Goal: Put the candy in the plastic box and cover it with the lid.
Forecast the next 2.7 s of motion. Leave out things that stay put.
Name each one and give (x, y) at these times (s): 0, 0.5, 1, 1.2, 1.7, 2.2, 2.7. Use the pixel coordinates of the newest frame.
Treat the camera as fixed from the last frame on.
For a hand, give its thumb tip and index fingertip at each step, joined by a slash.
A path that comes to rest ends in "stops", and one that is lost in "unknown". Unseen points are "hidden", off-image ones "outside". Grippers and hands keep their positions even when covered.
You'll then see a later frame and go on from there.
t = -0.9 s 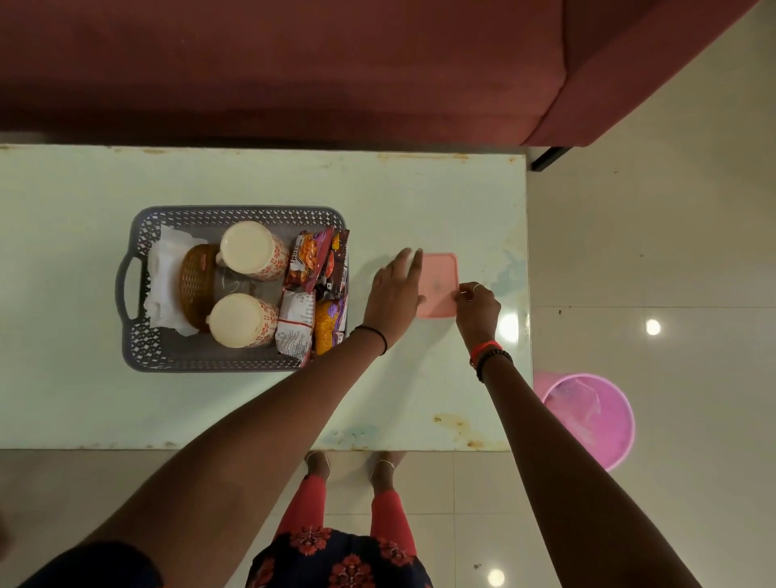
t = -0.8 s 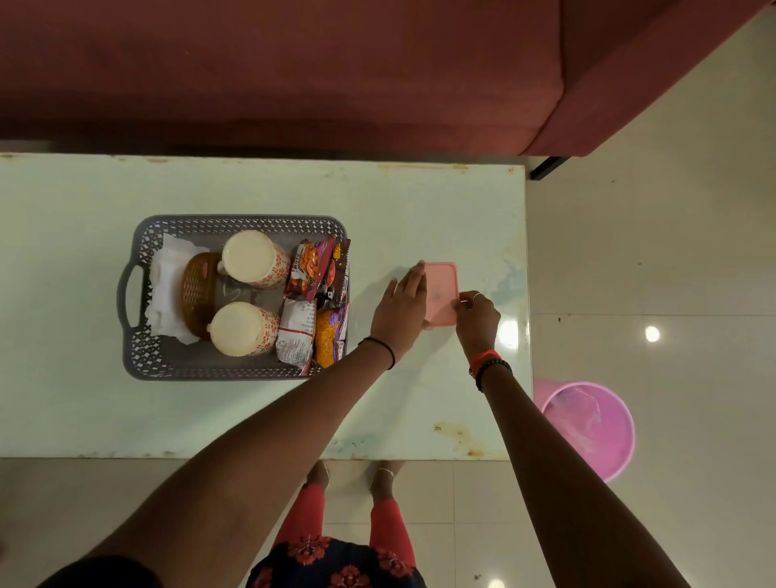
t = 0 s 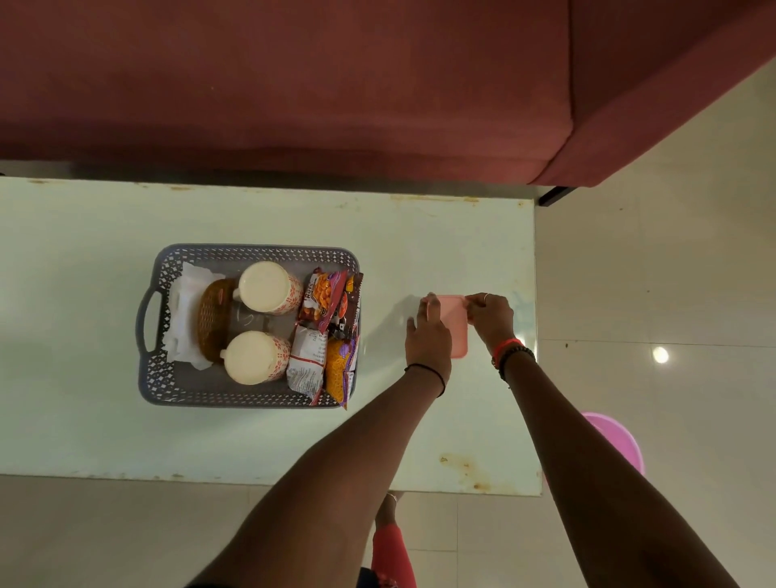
small plastic box with pink lid: (445, 325) (447, 326) (446, 327) (444, 326) (444, 325) (400, 334) (381, 337)
left hand: (429, 331)/(429, 309) (431, 330)/(432, 301) (441, 338)/(435, 320) (441, 361)/(432, 372) (437, 360)/(442, 362) (393, 368)/(399, 367) (376, 370)/(385, 369)
right hand: (472, 306)/(465, 305) (469, 302)/(466, 301) (471, 305)/(468, 307) (474, 321)/(470, 320) (471, 331)/(467, 324) (428, 346)/(423, 333) (410, 349)/(405, 338)

